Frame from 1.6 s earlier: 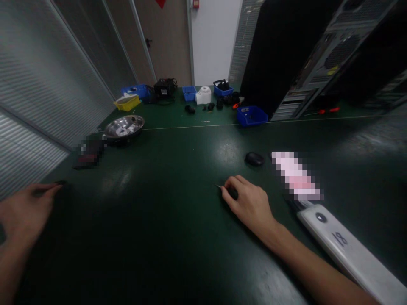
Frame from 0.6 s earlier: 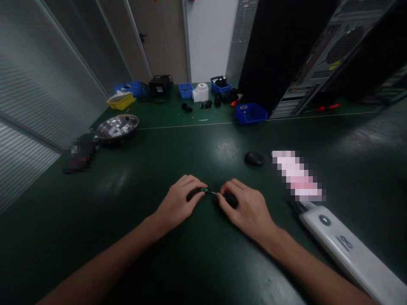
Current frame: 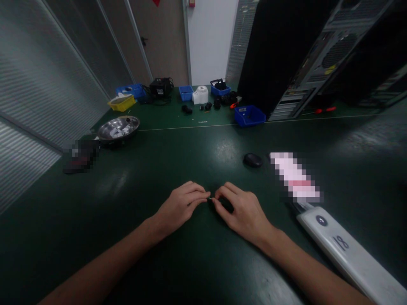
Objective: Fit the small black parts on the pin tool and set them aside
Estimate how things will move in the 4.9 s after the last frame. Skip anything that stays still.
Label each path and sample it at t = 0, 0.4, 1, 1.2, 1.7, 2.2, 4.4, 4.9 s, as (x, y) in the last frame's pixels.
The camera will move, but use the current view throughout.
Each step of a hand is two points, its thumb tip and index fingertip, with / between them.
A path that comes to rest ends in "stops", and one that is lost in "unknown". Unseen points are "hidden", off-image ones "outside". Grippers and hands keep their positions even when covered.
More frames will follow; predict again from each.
small black part: hidden hidden hidden hidden hidden hidden (41, 191) (68, 181)

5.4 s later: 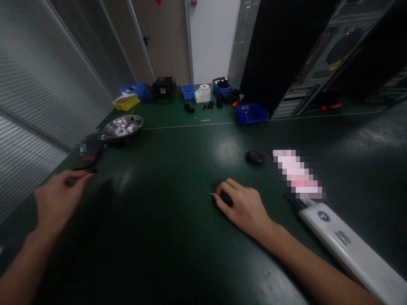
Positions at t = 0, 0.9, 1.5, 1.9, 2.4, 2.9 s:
small black part: (92, 171) (207, 194) (208, 196) (209, 199) (211, 199) (211, 193)
left hand: (87, 175)/(84, 175) (203, 197)/(210, 192) (202, 199)/(210, 192) (203, 202)/(212, 197) (204, 202)/(215, 193) (203, 202)/(215, 185)

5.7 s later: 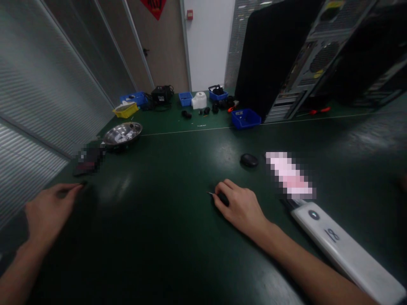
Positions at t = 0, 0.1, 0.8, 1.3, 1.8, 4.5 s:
small black part: (83, 184) (138, 178) (201, 195) (204, 201) (207, 195) hidden
left hand: (91, 185)/(89, 183) (133, 185)/(132, 179) (197, 199)/(203, 194) (198, 205)/(206, 201) (193, 203)/(210, 190) (102, 181)/(100, 177)
right hand: (216, 196)/(217, 196) (216, 196)/(217, 196) (213, 198)/(214, 200) (210, 202)/(210, 204) (216, 195)/(217, 197) (217, 194)/(218, 195)

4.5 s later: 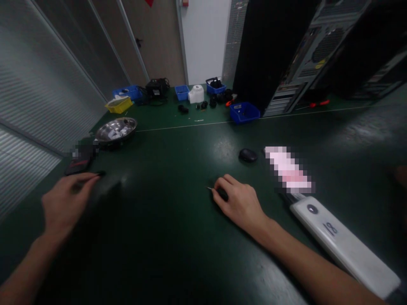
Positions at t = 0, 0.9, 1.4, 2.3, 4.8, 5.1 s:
black-handled pin tool: (221, 193) (220, 199) (218, 201) (221, 194) stops
small black part: (100, 174) (200, 192) (203, 195) (201, 186) hidden hidden
left hand: (93, 181)/(92, 176) (195, 195)/(202, 191) (197, 198)/(205, 193) (190, 196)/(202, 183) unknown
right hand: (215, 191)/(216, 191) (211, 195)/(211, 196) (209, 198)/(210, 199) (214, 192)/(216, 192) stops

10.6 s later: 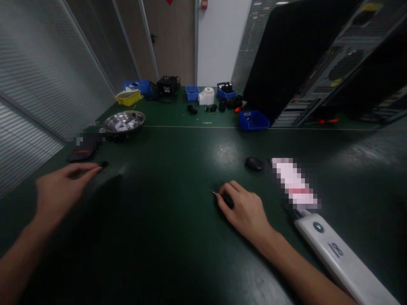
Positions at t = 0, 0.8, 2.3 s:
right hand: (220, 195)/(222, 198) (219, 197)/(219, 198) (215, 201)/(215, 203)

